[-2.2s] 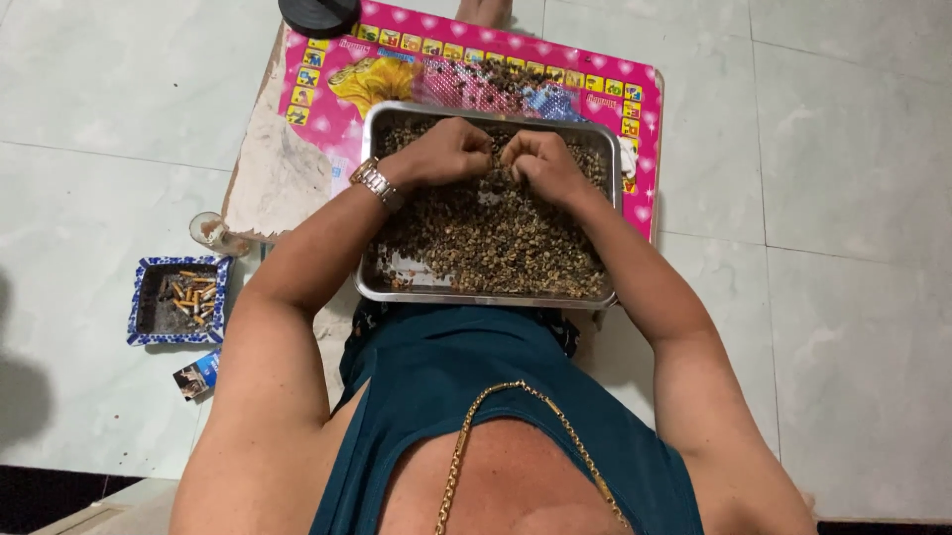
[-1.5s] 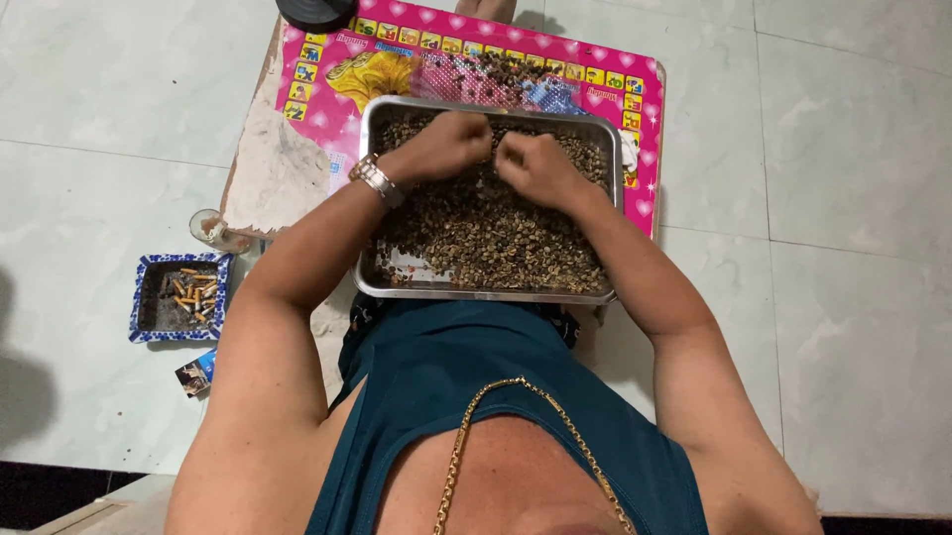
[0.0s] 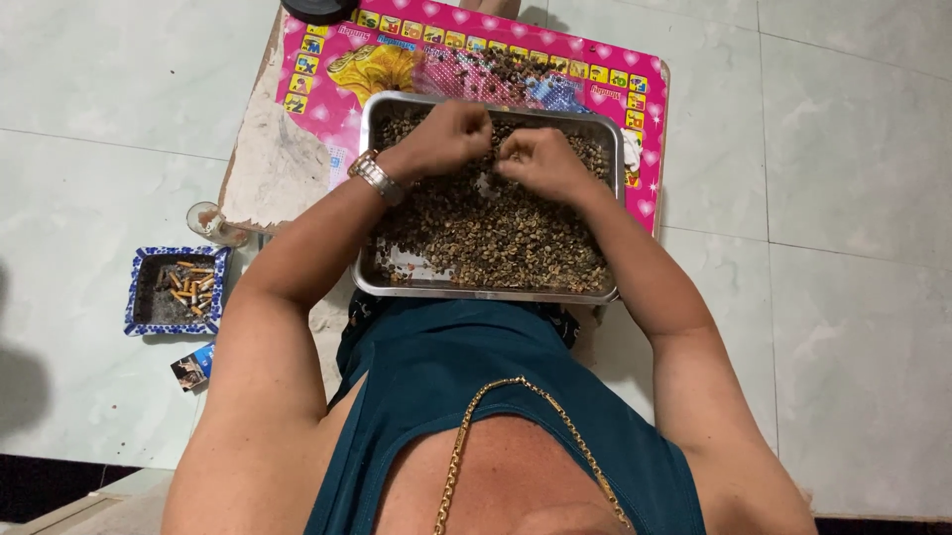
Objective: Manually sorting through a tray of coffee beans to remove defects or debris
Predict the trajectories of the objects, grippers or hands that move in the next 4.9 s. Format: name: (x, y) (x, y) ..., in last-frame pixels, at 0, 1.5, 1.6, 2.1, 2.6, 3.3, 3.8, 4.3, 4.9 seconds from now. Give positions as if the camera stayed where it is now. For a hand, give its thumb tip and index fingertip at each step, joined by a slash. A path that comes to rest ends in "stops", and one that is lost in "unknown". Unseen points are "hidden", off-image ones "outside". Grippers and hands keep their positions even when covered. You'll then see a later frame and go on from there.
left hand: (488, 141)/(486, 144) (484, 170)/(477, 164) (496, 163)/(485, 158) (494, 150)/(480, 162) (481, 173)/(478, 169) (477, 179)/(480, 177) (486, 142)/(478, 149) (478, 181)/(475, 175) (480, 162)/(475, 158)
right hand: (503, 169)/(505, 164) (505, 186)/(503, 176) (507, 181)/(504, 174) (525, 127)/(522, 140) (502, 185)/(501, 178) (501, 198)/(504, 182) (511, 135)/(526, 156) (501, 188)/(505, 179) (497, 194)/(507, 176)

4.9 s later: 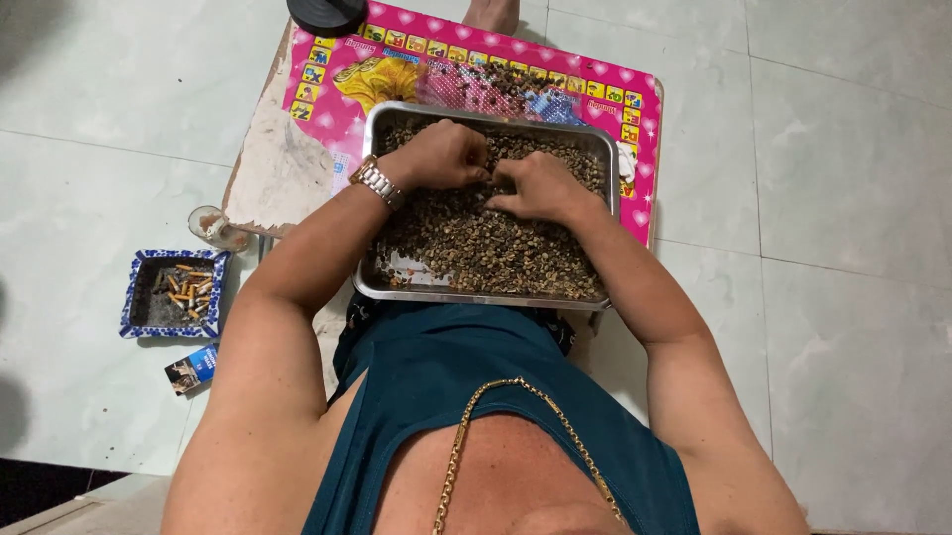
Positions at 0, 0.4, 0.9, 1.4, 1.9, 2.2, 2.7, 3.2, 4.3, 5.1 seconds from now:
left hand: (480, 175)/(475, 171) (482, 186)/(477, 177) (480, 176)/(475, 169) (478, 169)/(471, 165) (478, 168)/(469, 166) (478, 165)/(469, 166) (498, 135)/(470, 153) (480, 184)/(473, 167) (485, 142)/(483, 154) (486, 165)/(483, 164)
right hand: (496, 206)/(506, 189) (499, 172)/(511, 178) (500, 181)/(515, 184) (502, 173)/(515, 178) (503, 173)/(515, 178) (504, 173)/(516, 179) (514, 148)/(517, 162) (503, 185)/(505, 178) (522, 137)/(525, 151) (499, 179)/(505, 180)

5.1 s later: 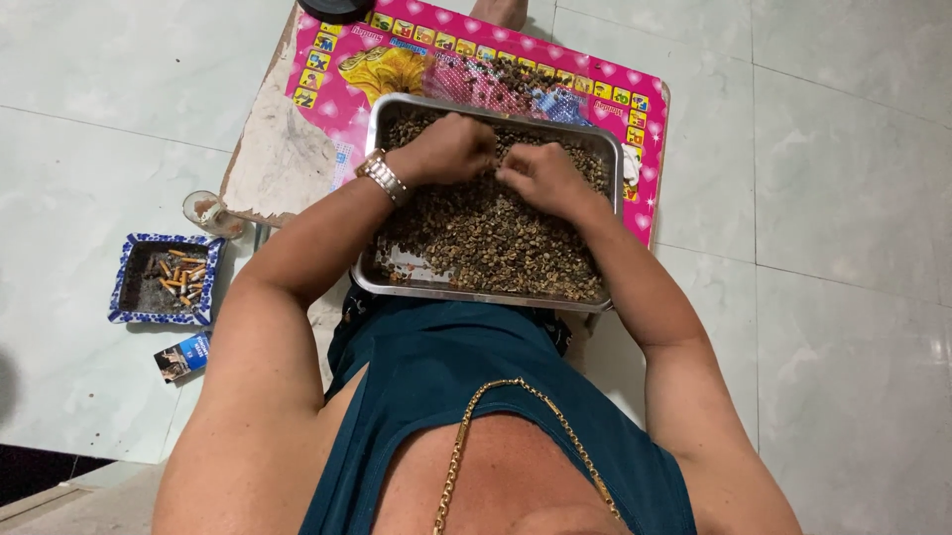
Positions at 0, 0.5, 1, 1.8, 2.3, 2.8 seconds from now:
left hand: (491, 161)/(488, 160) (491, 154)/(485, 147) (487, 185)/(482, 176) (489, 182)/(477, 180) (495, 155)/(481, 162) (486, 166)/(483, 163)
right hand: (503, 175)/(509, 176) (512, 160)/(515, 154) (507, 176)/(512, 178) (511, 157)/(507, 162) (514, 166)/(511, 166) (502, 197)/(507, 185)

